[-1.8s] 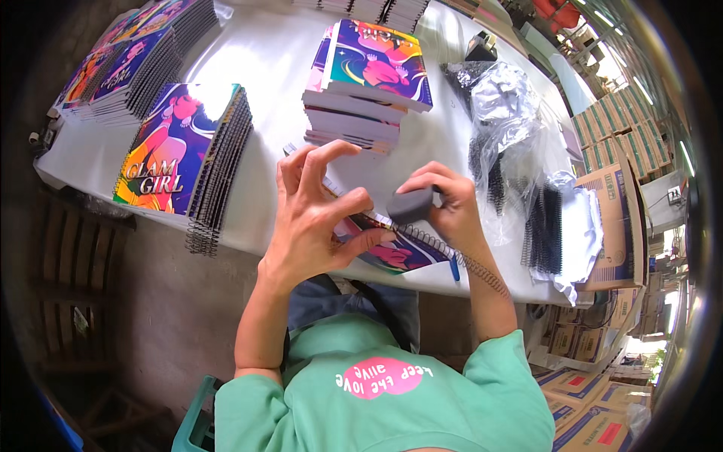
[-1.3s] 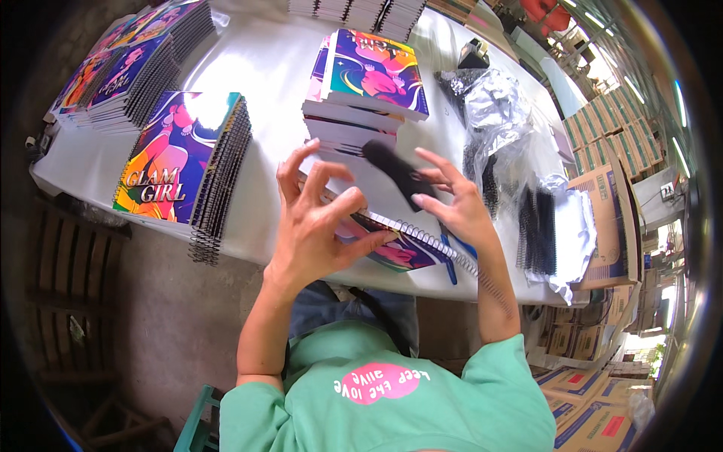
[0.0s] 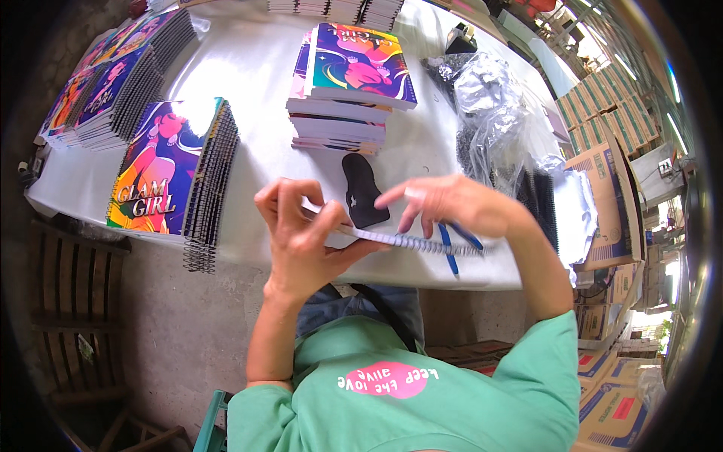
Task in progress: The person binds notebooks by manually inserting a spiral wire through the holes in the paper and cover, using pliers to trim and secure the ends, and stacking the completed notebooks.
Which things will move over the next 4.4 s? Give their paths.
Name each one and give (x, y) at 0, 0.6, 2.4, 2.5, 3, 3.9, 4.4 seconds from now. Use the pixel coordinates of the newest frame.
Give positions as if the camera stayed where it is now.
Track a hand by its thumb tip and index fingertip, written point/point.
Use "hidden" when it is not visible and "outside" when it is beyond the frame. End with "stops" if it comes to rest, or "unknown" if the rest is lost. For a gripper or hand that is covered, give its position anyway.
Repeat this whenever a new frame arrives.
Glam Girl spiral notebook: (361, 235) (365, 226) (377, 213) (380, 212) (381, 215) (354, 235) (361, 234)
black rubber pad: (363, 190) (413, 183) (371, 183) (371, 183) (371, 183) (371, 183) (353, 183)
blue-handled pliers: (452, 240) (452, 240) (446, 235) (459, 239) (440, 232) (513, 180) (441, 186)
left hand: (379, 244)/(336, 224) (381, 232)/(324, 189) (388, 209)/(385, 188) (386, 205)/(384, 186) (388, 206)/(377, 206) (367, 246)/(344, 229) (376, 247)/(333, 207)
right hand: (408, 201)/(388, 210) (417, 198)/(412, 143) (444, 253)/(467, 227) (449, 262)/(471, 227) (433, 252)/(443, 206) (485, 193)/(504, 157) (371, 199)/(373, 168)

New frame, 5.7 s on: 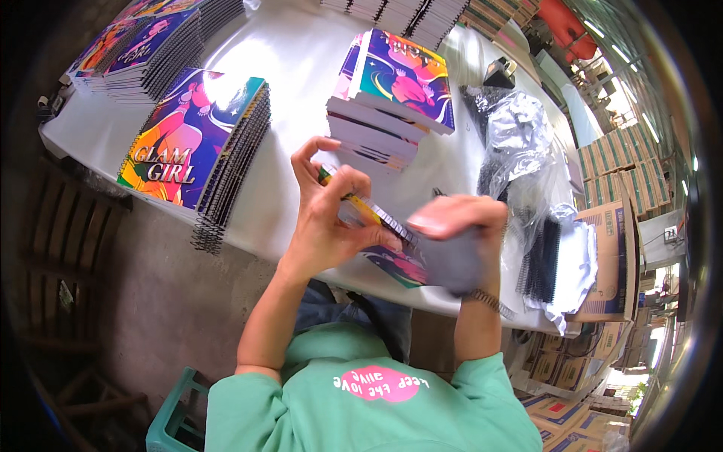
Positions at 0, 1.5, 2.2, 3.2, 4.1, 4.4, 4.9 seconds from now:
Glam Girl spiral notebook: (382, 240) (381, 251) (381, 207) (355, 207) (172, 74) (196, 141) (191, 132)
black rubber pad: (452, 258) (378, 178) stops
blue-handled pliers: (441, 197) (444, 210) (424, 269) (454, 257) stops
left hand: (396, 244)/(363, 197) (335, 184)/(324, 190) (358, 217)/(343, 196) (241, 200)/(201, 157) (39, 165)/(44, 142) (121, 173)/(134, 157) (101, 216)/(96, 176)
right hand: (429, 210)/(424, 199) (434, 214)/(462, 185) (408, 283)/(419, 244) (424, 239)/(446, 206) (207, 18)/outside (250, 98)/(294, 72) (389, 49)/(425, 38)

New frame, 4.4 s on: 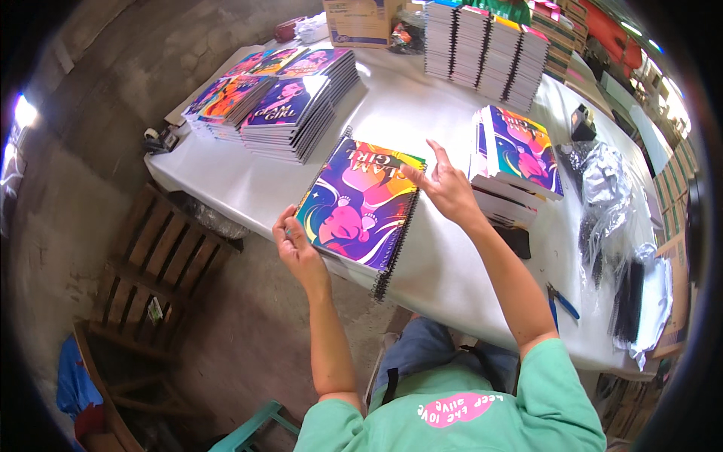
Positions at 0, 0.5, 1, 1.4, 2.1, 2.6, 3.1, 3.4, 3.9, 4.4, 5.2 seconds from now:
Glam Girl spiral notebook: (523, 149) (523, 149) (523, 149) (525, 137) (538, 137) (531, 143) (547, 138) (544, 144) (549, 153) (577, 170) (525, 279)
left hand: (286, 222)/(293, 209) (303, 260)/(287, 223) (524, 199)/(526, 169) (522, 199)/(488, 155) (522, 187)/(488, 148) (513, 150)/(502, 128) (534, 146)/(542, 133) (535, 153)/(525, 128) (516, 172)/(516, 173) (504, 144)/(465, 107) (535, 294)/(546, 275)
right hand: (405, 170)/(432, 147) (511, 130)/(532, 115) (539, 170)/(542, 171) (553, 165)/(556, 154) (557, 165)/(555, 157) (562, 163)/(556, 149) (583, 173)/(564, 150) (576, 179)/(559, 158) (568, 189)/(570, 172) (603, 208)/(614, 185) (613, 276)/(617, 259)

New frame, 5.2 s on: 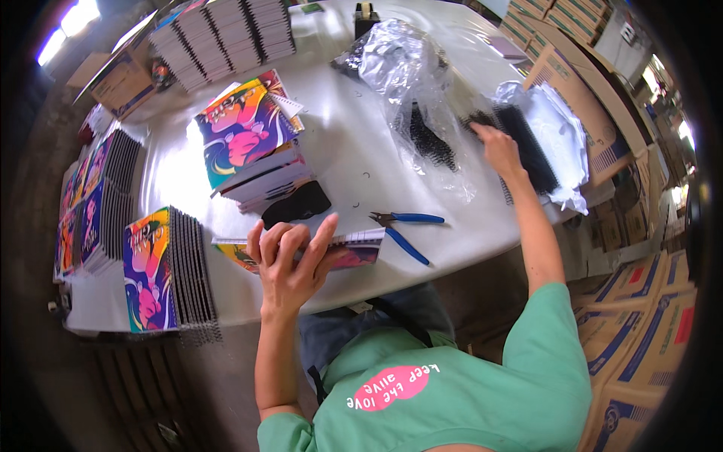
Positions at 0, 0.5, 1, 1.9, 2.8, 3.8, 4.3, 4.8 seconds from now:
Glam Girl spiral notebook: (305, 249) (300, 256) (296, 251) (296, 253) (300, 255) (301, 253) (292, 283) (290, 276)
black rubber pad: (296, 205) (296, 205) (296, 205) (296, 205) (296, 205) (296, 205) (291, 210) (366, 171)
black spiral wire: hidden (510, 114) (418, 225) (423, 219) (425, 218) (420, 236) (413, 292) (420, 277)
left hand: (341, 247)/(328, 227) (378, 236)/(349, 228) (377, 233)/(360, 217) (371, 242)/(360, 229) (365, 243)/(329, 224) (369, 244)/(329, 241) (356, 285)/(316, 265) (360, 273)/(320, 271)
right hand: (480, 140)/(473, 121) (512, 108)/(491, 84) (404, 221)/(386, 195) (392, 211)/(379, 216) (386, 243)/(381, 222) (402, 243)/(381, 221) (330, 220)/(300, 202) (346, 197)/(328, 181)

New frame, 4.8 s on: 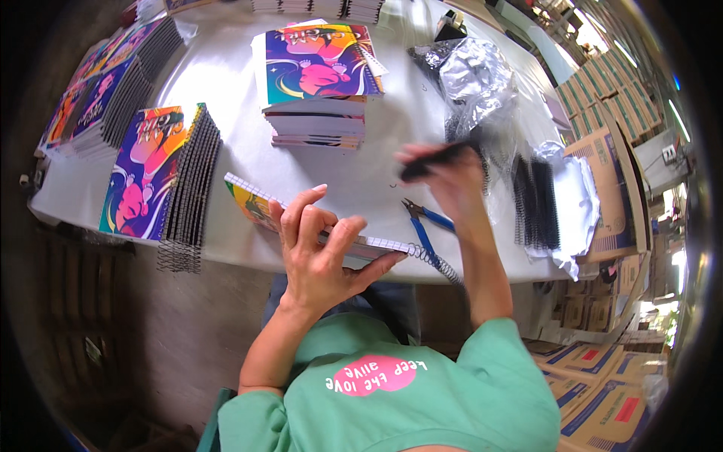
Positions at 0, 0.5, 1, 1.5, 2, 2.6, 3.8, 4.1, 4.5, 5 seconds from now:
Glam Girl spiral notebook: (316, 228) (324, 221) (322, 217) (319, 212) (321, 205) (324, 198) (322, 192) (319, 191) (314, 197) (324, 230)
black rubber pad: (438, 158) (471, 252) (397, 195) (393, 204) (443, 197) (339, 167) (339, 167) (339, 167) (339, 167) (354, 175)
black spiral wire: (450, 275) (454, 269) (451, 239) (437, 235) (431, 227) (415, 195) (412, 187) (406, 185) (405, 193) (402, 247)
left hand: (389, 251)/(355, 234) (395, 249)/(349, 238) (385, 237)/(340, 197) (359, 220)/(310, 198) (355, 218)/(311, 191) (359, 205)/(330, 183) (351, 196)/(323, 186) (348, 193)/(325, 181) (342, 199)/(316, 193) (342, 243)/(300, 207)
right hand: (405, 173)/(392, 151) (408, 223)/(397, 220) (393, 203)/(382, 202) (394, 203)/(388, 199) (379, 187)/(369, 185) (391, 192)/(388, 170) (377, 198)/(374, 184) (367, 200)/(369, 187) (354, 198)/(368, 195) (369, 202)/(355, 164)

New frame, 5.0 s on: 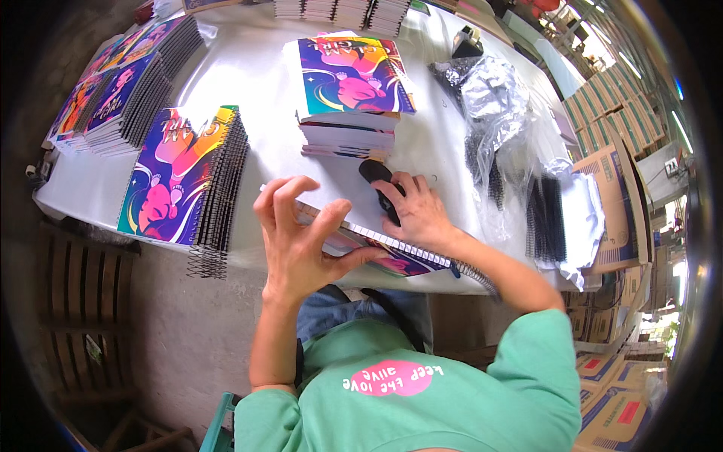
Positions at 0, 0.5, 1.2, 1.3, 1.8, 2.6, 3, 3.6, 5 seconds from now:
Glam Girl spiral notebook: (361, 241) (365, 240) (359, 221) (372, 230) (374, 228) (379, 223) (351, 190) (360, 178) (176, 178)
black rubber pad: (384, 188) (445, 212) (414, 232) (388, 170) (414, 202) (349, 164) (341, 164) stops
blue-handled pliers: (454, 267) (454, 267) (454, 267) (454, 267) (454, 267) (454, 267) (440, 251) (360, 259) (450, 240)
black spiral wire: (435, 259) (434, 253) (426, 248) (415, 226) (410, 230) (395, 213) (362, 163) (363, 160) (137, 171)
left hand: (377, 254)/(340, 218) (386, 249)/(340, 218) (379, 233)/(335, 200) (379, 232)/(336, 196) (373, 224)/(324, 184) (352, 200)/(302, 177) (315, 198)/(300, 180) (322, 212)/(310, 186) (117, 228)/(110, 215)
right hand: (394, 214)/(382, 177) (419, 224)/(409, 218) (400, 195)/(387, 183) (400, 185)/(390, 172) (381, 190)/(363, 184) (372, 170)/(363, 152) (435, 259)/(452, 232) (353, 265)/(343, 225) (205, 120)/(211, 106)

